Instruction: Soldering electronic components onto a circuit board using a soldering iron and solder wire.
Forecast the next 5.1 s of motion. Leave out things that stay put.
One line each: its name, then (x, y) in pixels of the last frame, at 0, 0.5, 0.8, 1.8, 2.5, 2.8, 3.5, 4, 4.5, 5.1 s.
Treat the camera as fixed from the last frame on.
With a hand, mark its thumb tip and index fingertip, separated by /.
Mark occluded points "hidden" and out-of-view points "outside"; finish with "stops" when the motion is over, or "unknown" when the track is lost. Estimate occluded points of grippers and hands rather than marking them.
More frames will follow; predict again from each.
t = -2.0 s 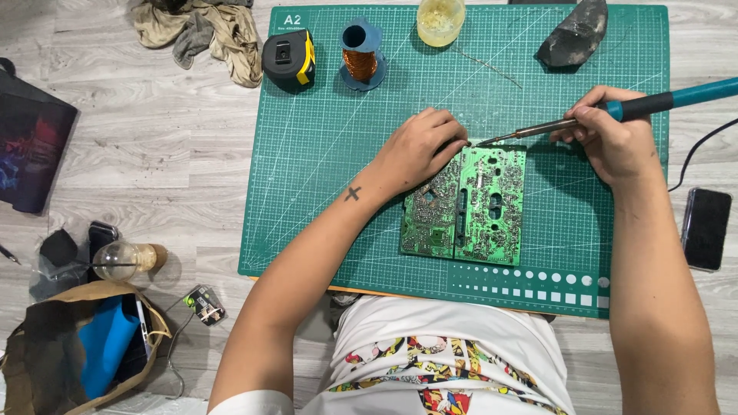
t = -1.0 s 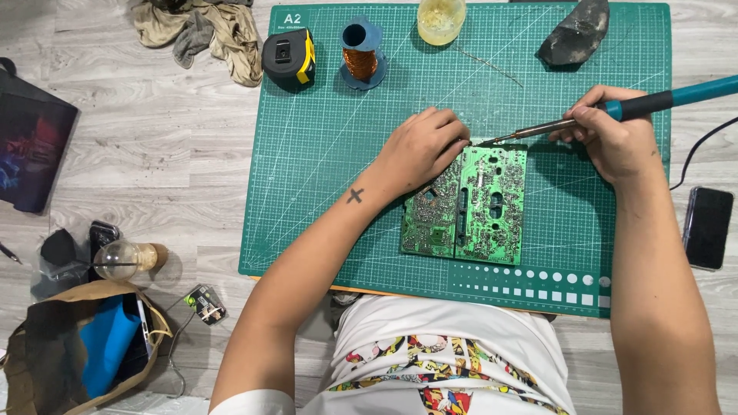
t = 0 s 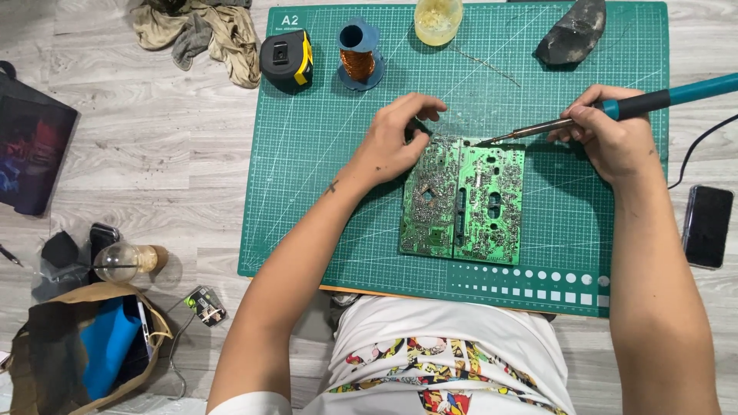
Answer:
teal and black soldering iron: (613, 110) (614, 109) (622, 108) (614, 109) (602, 113) (600, 113) (598, 115) (596, 115) (596, 116) (591, 119)
left hand: (422, 132)/(445, 112) (459, 148)/(459, 134) (462, 149)/(460, 143) (427, 131)/(424, 131) (424, 135)/(422, 135) (424, 136)/(422, 136) stops
right hand: (569, 109)/(573, 119) (570, 109)/(573, 118) (579, 112)/(580, 117) (572, 110)/(570, 115) (556, 113)/(553, 118) (555, 113)/(552, 119) (551, 116)/(548, 120) (551, 115)/(547, 116) (552, 114)/(546, 116) (546, 122)/(539, 121)

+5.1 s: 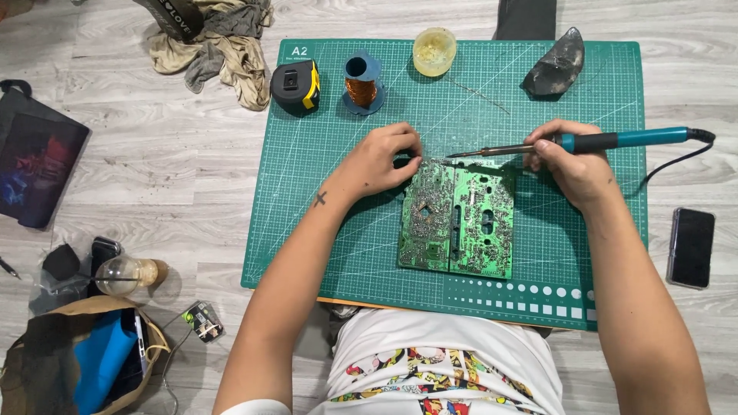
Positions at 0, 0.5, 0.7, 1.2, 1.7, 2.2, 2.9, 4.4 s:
teal and black soldering iron: (572, 143) (548, 152) (547, 152) (546, 152) (545, 151) (545, 152) (547, 123) (550, 109)
left hand: (419, 157)/(416, 158) (419, 159)/(415, 159) (417, 158)/(415, 160) (418, 158)/(416, 160) (422, 160)/(418, 159) (422, 160)/(418, 160) (427, 140)/(429, 140) (459, 172)/(462, 173)
right hand: (532, 145)/(527, 144) (511, 156)/(506, 152) (510, 155)/(505, 152) (509, 155)/(503, 153) (509, 155)/(503, 153) (508, 155)/(502, 153) (548, 117)/(524, 119) (469, 172)/(474, 177)

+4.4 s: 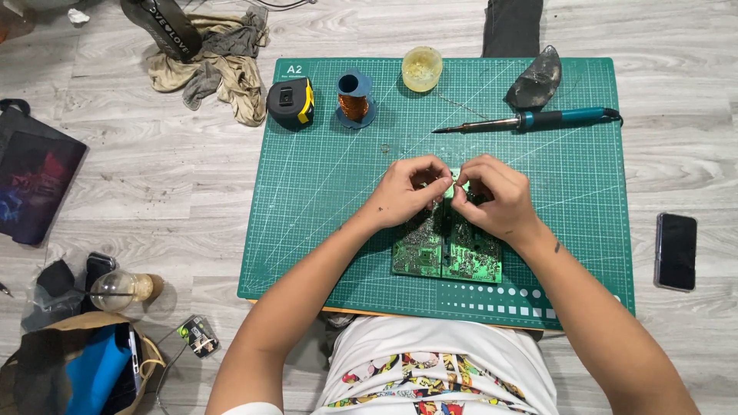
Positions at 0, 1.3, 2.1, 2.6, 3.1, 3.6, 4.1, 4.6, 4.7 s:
left hand: (446, 181)/(450, 182) (445, 178)/(449, 170) (444, 179)/(438, 180) (442, 182)/(446, 164) (436, 173)/(438, 171) (441, 179)/(444, 176) stops
right hand: (456, 182)/(460, 186) (459, 174)/(461, 178) (448, 184)/(452, 184) (451, 183)/(451, 182) (460, 173)/(462, 169) (454, 175)/(453, 175) (457, 174)/(456, 170) (455, 177)/(453, 177) (455, 177)/(453, 177)

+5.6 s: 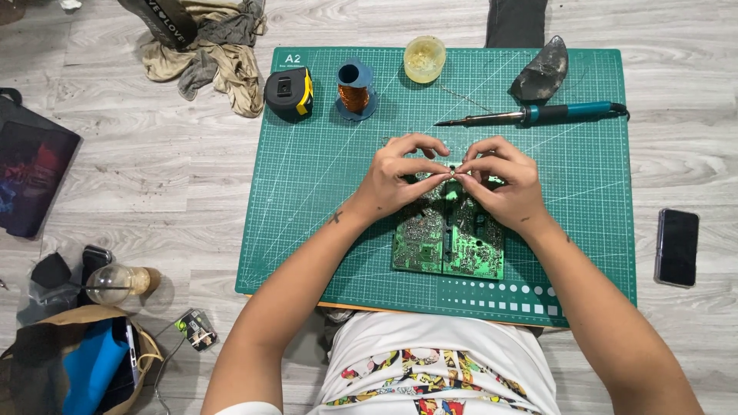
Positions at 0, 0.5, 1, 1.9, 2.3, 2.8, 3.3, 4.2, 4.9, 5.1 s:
teal and black soldering iron: (535, 114) (535, 114) (535, 114) (546, 101) (598, 124) (580, 132) (570, 135) stops
left hand: (447, 175)/(450, 174) (445, 174)/(448, 169) (439, 165)/(440, 161) (433, 166)/(434, 164) (440, 168)/(440, 166) (441, 174)/(441, 172) (438, 181)/(438, 178) stops
right hand: (460, 170)/(459, 169) (459, 169)/(459, 166) (518, 128)/(520, 119) (550, 112)/(549, 88) (630, 99)/(626, 106) (604, 104)/(562, 131) (547, 119)/(544, 141) (546, 119)/(542, 140) (542, 121)/(535, 144) (541, 120)/(535, 143)

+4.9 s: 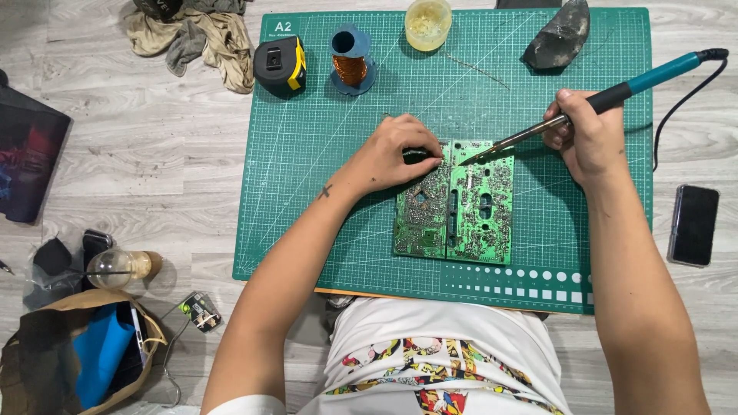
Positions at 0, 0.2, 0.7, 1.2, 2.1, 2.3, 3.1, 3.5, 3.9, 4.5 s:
teal and black soldering iron: (588, 107) (587, 106) (587, 107) (588, 110) (610, 105) (600, 117) (596, 130) (592, 142) (615, 119) (605, 136)
green circuit board: (454, 202) (454, 202) (454, 202) (454, 202) (454, 202) (454, 202) (453, 196) (461, 197) (488, 168) (469, 160)
left hand: (440, 163)/(440, 159) (439, 164)/(440, 156) (444, 166)/(443, 160) (444, 165)/(443, 162) (418, 166)/(418, 167) (415, 165)/(415, 165) (395, 186)/(397, 184) (387, 201)/(391, 201) (404, 191)/(411, 188) (392, 151)/(396, 149)
right hand: (558, 91)/(550, 118) (558, 90)/(550, 117) (557, 91)/(552, 116) (556, 98)/(550, 122) (579, 89)/(581, 118) (579, 109)/(583, 140) (570, 130)/(578, 162) (567, 151)/(567, 174) (593, 116)/(586, 140) (580, 142)/(576, 166)

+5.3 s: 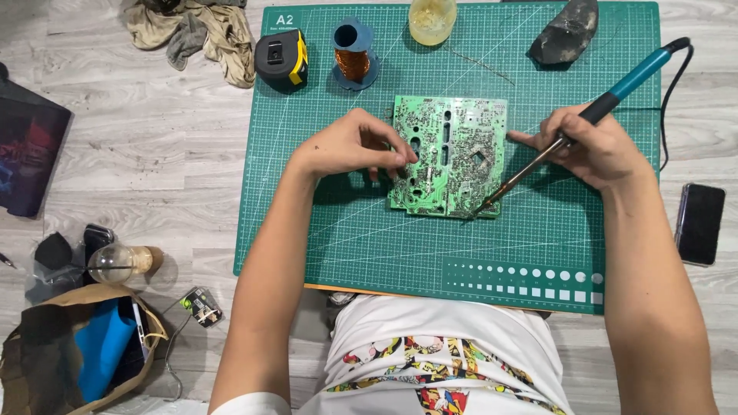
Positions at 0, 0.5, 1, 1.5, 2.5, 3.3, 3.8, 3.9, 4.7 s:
teal and black soldering iron: (575, 127) (579, 120) (584, 112) stops
left hand: (406, 161)/(408, 162) (440, 150)/(440, 146) (445, 157)/(445, 154) (444, 149)/(444, 145) stops
right hand: (562, 123)/(549, 138) (554, 116)/(547, 133) (557, 107)/(554, 116) (564, 97)/(565, 109) (560, 98)/(561, 110) (558, 99)/(560, 111) stops

